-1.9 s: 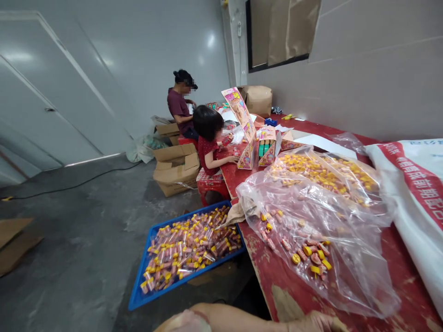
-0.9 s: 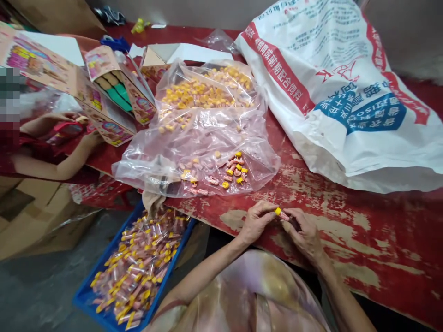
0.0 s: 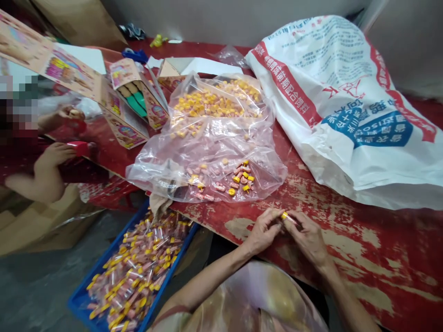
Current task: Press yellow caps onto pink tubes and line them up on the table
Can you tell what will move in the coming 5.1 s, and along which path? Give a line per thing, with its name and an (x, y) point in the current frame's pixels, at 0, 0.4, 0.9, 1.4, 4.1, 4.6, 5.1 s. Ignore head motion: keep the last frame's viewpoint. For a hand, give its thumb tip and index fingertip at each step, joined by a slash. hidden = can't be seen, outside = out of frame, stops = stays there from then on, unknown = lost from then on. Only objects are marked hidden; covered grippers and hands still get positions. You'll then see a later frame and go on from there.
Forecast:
pink tube with yellow cap: (288, 218) (311, 222) hidden hidden hidden hidden (305, 197)
left hand: (281, 228)/(289, 213) (280, 228)/(290, 221) (283, 228)/(292, 220) (281, 233)/(290, 225) (235, 170)/(243, 163) (237, 191)/(237, 182) (236, 206)/(230, 200)
right hand: (287, 221)/(284, 214) (314, 221)/(318, 227) (313, 221)/(314, 224) (312, 221)/(314, 223) unknown

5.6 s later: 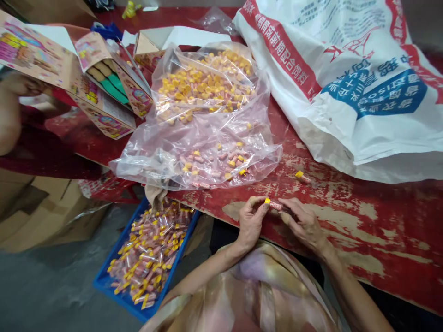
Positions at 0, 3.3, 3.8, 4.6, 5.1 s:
pink tube with yellow cap: (273, 204) (293, 181) stops
pink tube with yellow cap: hidden hidden (237, 183) (283, 197) (296, 209)
left hand: (268, 204)/(267, 200) (227, 168)/(231, 161) (235, 187)/(235, 182) (282, 199)/(275, 190) (290, 209)/(292, 203)

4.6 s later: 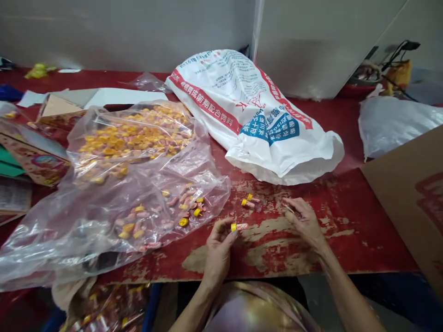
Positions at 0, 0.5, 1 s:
pink tube with yellow cap: (239, 227) (253, 234) (257, 232)
left hand: (237, 230)/(231, 221) (247, 236)/(249, 229) (239, 239)/(242, 224)
right hand: (287, 212)/(283, 201) (256, 239)/(252, 233) (261, 231)/(262, 234)

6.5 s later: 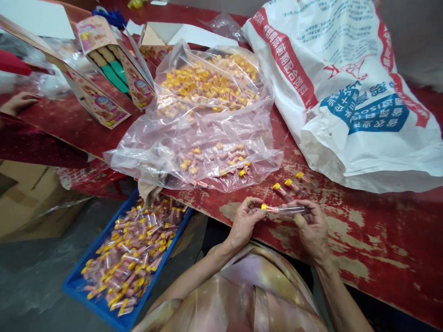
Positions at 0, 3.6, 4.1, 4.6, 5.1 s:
pink tube with yellow cap: (271, 208) hidden hidden (273, 195) (273, 195)
pink tube with yellow cap: hidden hidden hidden (260, 202) (279, 215)

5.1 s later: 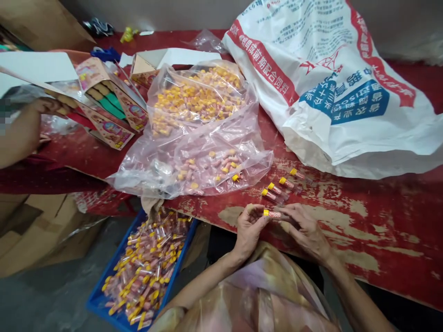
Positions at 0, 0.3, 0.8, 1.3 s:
pink tube with yellow cap: (272, 214) (271, 215) (279, 214) (286, 212)
left hand: (269, 217)/(265, 209) (266, 217)/(271, 210) (232, 199)/(238, 190) (224, 187)/(229, 184)
right hand: (286, 220)/(278, 210) (273, 220)/(271, 213) (279, 216)/(271, 222) (287, 213)/(283, 212)

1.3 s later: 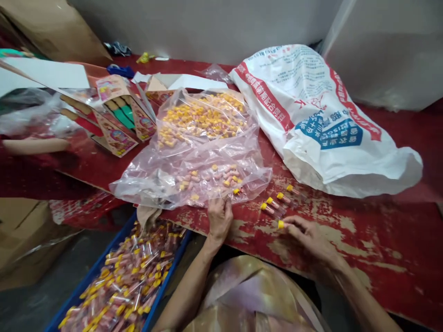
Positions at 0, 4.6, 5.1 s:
pink tube with yellow cap: (285, 225) (303, 199) (303, 199)
pink tube with yellow cap: hidden (236, 209) (275, 222)
left hand: (228, 199)/(232, 197) (234, 212)/(232, 208) (273, 224)/(269, 217)
right hand: (287, 225)/(283, 225) (344, 190)/(347, 186) (287, 230)/(278, 220)

